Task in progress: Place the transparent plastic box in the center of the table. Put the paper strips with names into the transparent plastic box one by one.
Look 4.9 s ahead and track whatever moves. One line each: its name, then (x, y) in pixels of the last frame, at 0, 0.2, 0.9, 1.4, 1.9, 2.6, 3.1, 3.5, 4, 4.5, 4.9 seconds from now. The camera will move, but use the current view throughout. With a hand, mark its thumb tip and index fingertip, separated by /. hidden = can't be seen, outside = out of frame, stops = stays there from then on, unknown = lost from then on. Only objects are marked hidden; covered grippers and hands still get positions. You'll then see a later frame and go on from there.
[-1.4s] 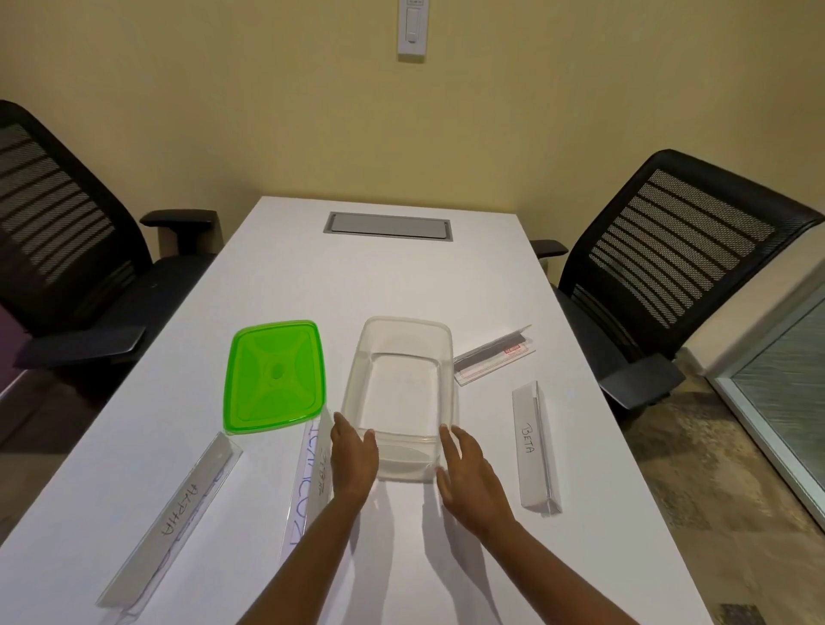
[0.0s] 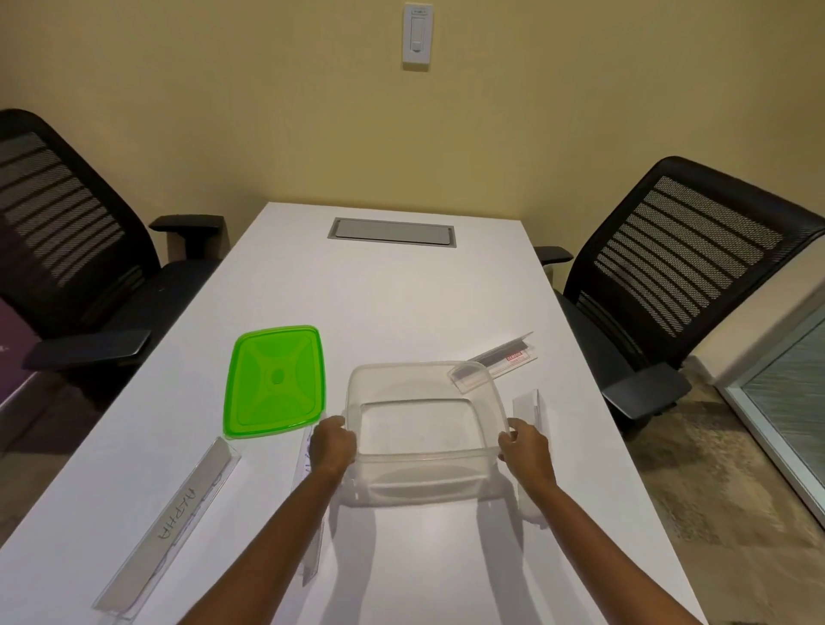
name strip PHUNSUK: (532, 425) (532, 425) (532, 425) (556, 445) (577, 469) (591, 463) (570, 386) (467, 367) (417, 391) (411, 404) (410, 403)
left hand: (344, 439)/(343, 428) (334, 439)/(344, 443) (512, 491)/(522, 465) (530, 497)/(542, 502) (522, 488)/(528, 463) (516, 467)/(523, 458) (497, 372)/(499, 362) (382, 365)/(392, 359) (369, 373)/(364, 375) (380, 391)/(370, 399) (386, 384)/(370, 392)
right hand: (509, 438)/(508, 433) (496, 438)/(496, 434) (541, 468)/(555, 463) (537, 490)/(539, 488) (570, 474)/(575, 458) (623, 440)/(624, 449) (620, 389)/(606, 392) (538, 373)/(519, 367) (466, 388)/(459, 390) (440, 399)/(456, 389) (436, 405)/(444, 399)

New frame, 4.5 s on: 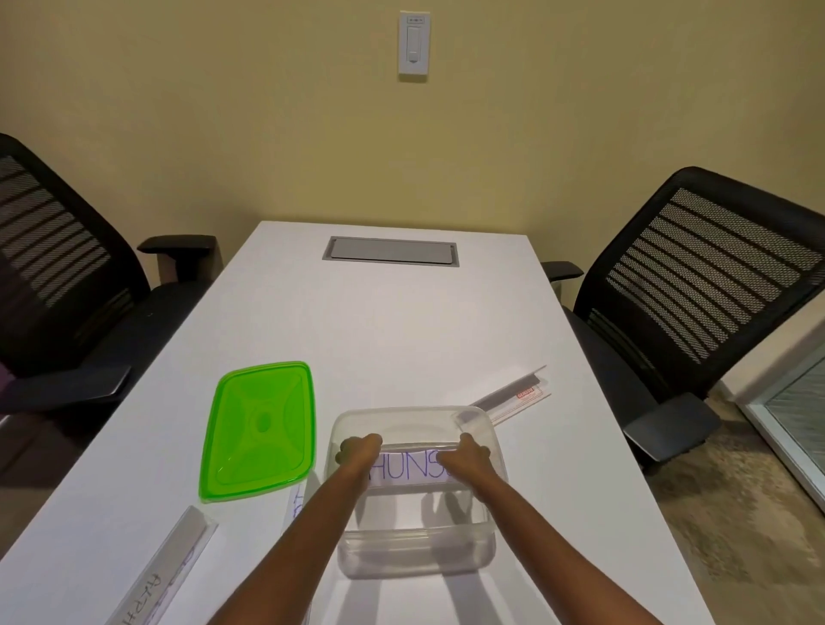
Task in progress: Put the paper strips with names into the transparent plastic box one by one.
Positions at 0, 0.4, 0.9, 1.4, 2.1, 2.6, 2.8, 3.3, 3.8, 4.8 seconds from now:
name strip KOSAKSI: (300, 515) (300, 515) (300, 515) (294, 582) (268, 550) (253, 515) (264, 515) (340, 465) (398, 460) (419, 503)
left hand: (375, 446)/(365, 452) (382, 437)/(365, 444) (346, 417)/(351, 403) (296, 526)/(290, 524) (228, 537)/(246, 552) (233, 482)/(242, 508) (251, 477)/(253, 504) (250, 451)/(261, 462) (313, 420)/(328, 449) (381, 481)/(362, 473)
right hand: (444, 455)/(461, 439) (439, 461)/(448, 450) (429, 471)/(433, 451) (380, 508)/(368, 497) (339, 514)/(322, 497) (329, 438)/(327, 425) (342, 433)/(337, 446) (423, 417)/(419, 423) (473, 426)/(475, 456) (465, 496)/(464, 485)

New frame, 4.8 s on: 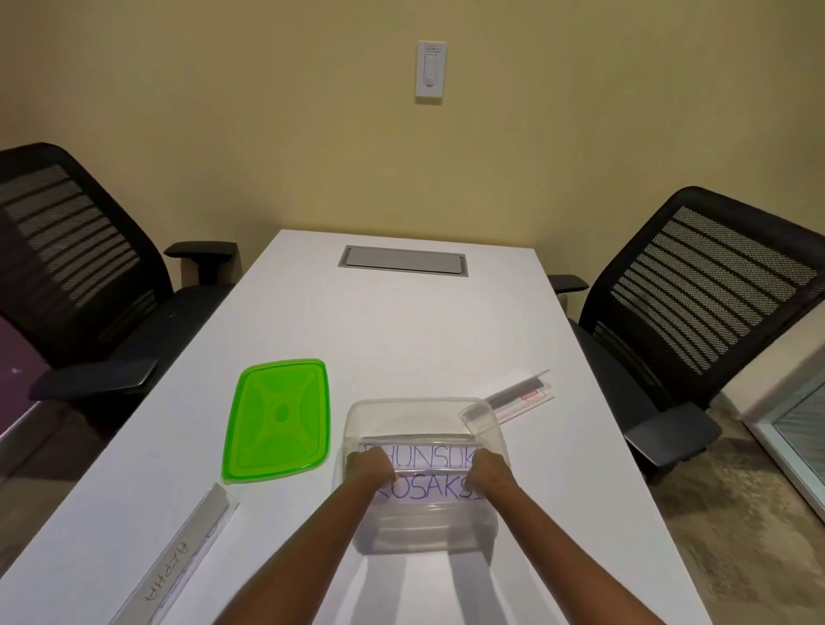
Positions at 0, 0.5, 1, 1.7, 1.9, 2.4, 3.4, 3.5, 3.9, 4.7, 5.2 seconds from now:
name strip PETER: (175, 561) (175, 561) (175, 561) (167, 572) (171, 569) (212, 528) (332, 462) (339, 460) (371, 451) (429, 460) (427, 460)
left hand: (392, 468)/(373, 461) (375, 475)/(371, 467) (360, 440)/(366, 424) (169, 531)/(179, 521) (156, 551)/(172, 545) (171, 512)/(189, 510) (243, 454)/(242, 474) (254, 451)/(251, 468) (295, 422)/(298, 447) (367, 433)/(364, 447) (372, 448)/(370, 449)
right hand: (470, 484)/(470, 475) (472, 475)/(473, 467) (442, 442)/(432, 439) (276, 520)/(277, 504) (278, 541)/(283, 526) (265, 495)/(278, 464) (390, 417)/(394, 439) (400, 418)/(404, 441) (442, 416)/(446, 454) (488, 440)/(498, 465) (482, 449)/(489, 453)

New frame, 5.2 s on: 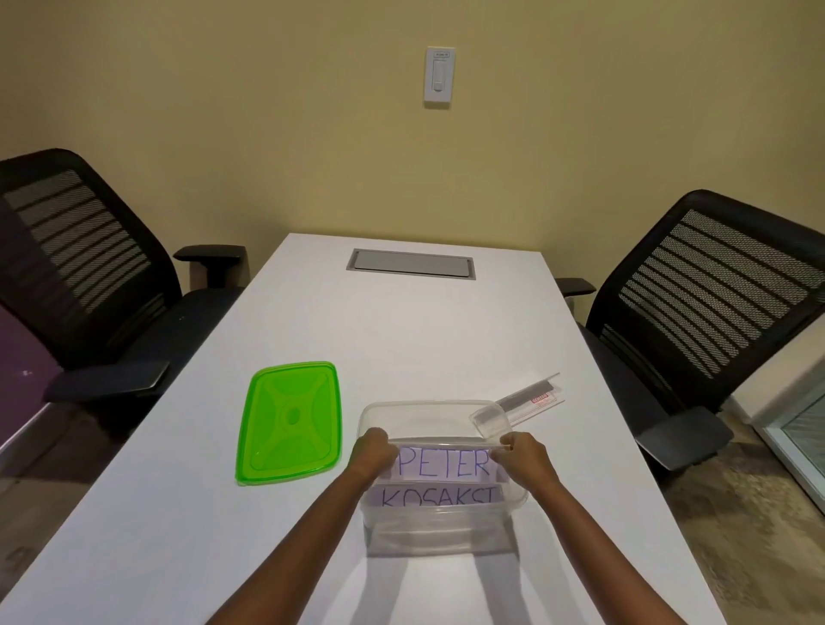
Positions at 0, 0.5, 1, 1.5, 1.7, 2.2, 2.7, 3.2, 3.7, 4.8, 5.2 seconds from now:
name strip CHAN: (518, 405) (518, 405) (518, 405) (518, 405) (518, 405) (518, 405) (529, 396) (531, 393) (509, 350) (446, 422) (461, 405)
left hand: (386, 451)/(385, 451) (388, 452)/(392, 454) (397, 452)/(388, 433) (406, 435)/(391, 424) (408, 446)/(395, 430) (448, 408)/(439, 387) (498, 397)/(488, 402) (501, 395)/(497, 407) (475, 350)/(463, 344) (464, 409)/(465, 423) (398, 391)/(405, 408)
right hand: (496, 452)/(502, 456) (480, 446)/(483, 447) (483, 447)/(481, 444) (474, 443)/(478, 431) (476, 444)/(482, 422) (529, 411)/(524, 400) (505, 391)/(505, 406) (508, 397)/(510, 406) (535, 356)/(545, 367) (500, 374)/(493, 374) (521, 390)/(513, 388)

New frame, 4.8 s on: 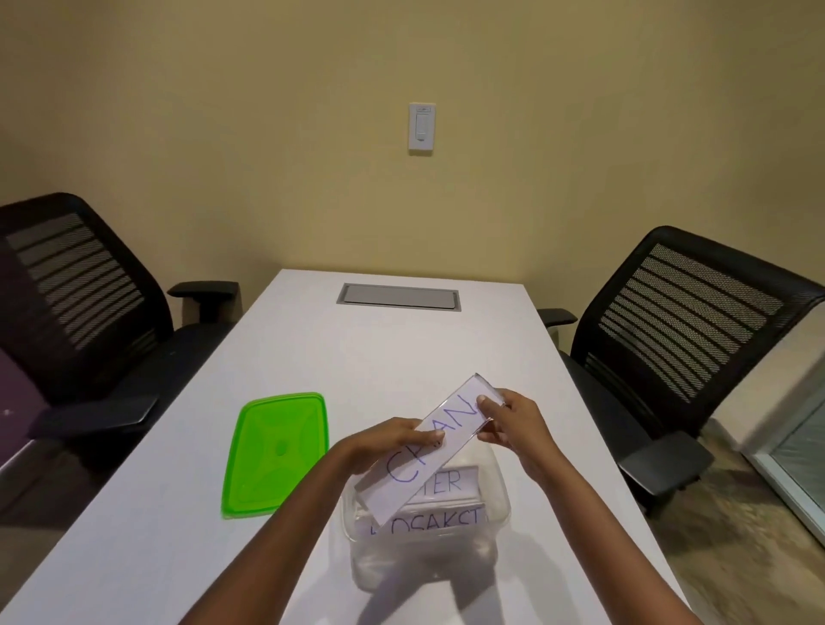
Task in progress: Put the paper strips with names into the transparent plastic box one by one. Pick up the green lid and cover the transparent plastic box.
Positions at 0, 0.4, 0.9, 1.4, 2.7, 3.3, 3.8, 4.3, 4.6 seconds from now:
name strip CHAN: (429, 447) (444, 432) (438, 454) (428, 489) (414, 515) stops
left hand: (443, 433)/(445, 446) (382, 417)/(389, 434) (364, 432)/(356, 458) (366, 441)/(368, 465) (352, 464)/(347, 451) (331, 496)/(331, 489) (298, 478)/(298, 482) (248, 511)/(259, 497) (237, 517)/(248, 497)
right hand: (477, 398)/(471, 398) (497, 413)/(491, 412) (487, 452)/(489, 438) (485, 481)/(485, 489) (497, 467)/(497, 450) (483, 499)/(491, 486) (414, 464)/(429, 423) (290, 515)/(285, 474) (294, 519)/(287, 492)

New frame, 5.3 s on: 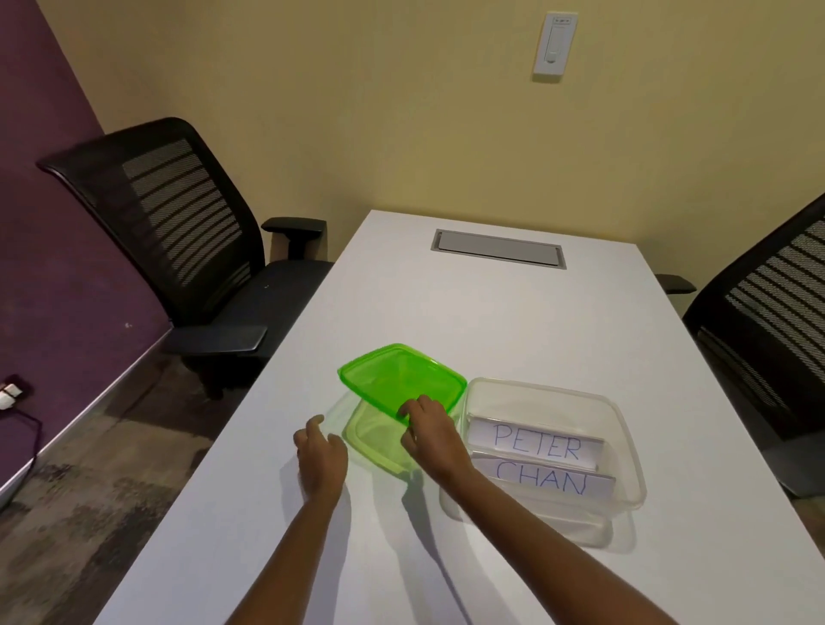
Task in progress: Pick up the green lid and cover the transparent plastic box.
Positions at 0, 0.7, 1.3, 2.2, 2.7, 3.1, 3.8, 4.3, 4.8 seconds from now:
transparent plastic box: (548, 459) (548, 459) (548, 459) (548, 459) (548, 485) (549, 482) (544, 467) (540, 469) (539, 471)
green plastic lid: (402, 381) (486, 405) (539, 430) (540, 434) (541, 435) (542, 434) (537, 440) stops
left hand: (328, 441)/(321, 423) (419, 420)/(422, 430) (461, 429)/(462, 416) (470, 425)/(461, 428) (466, 455)/(470, 459) (469, 439)/(466, 449) (480, 380)/(478, 387) (480, 383)/(481, 389) (479, 383)/(469, 389)
right hand: (413, 427)/(403, 405) (572, 410)/(573, 398) (632, 469)/(627, 468) (628, 471)/(635, 498) (629, 473)/(646, 501) (626, 464)/(635, 482) (607, 397)/(623, 423) (603, 397)/(622, 418) (606, 405)/(616, 417)

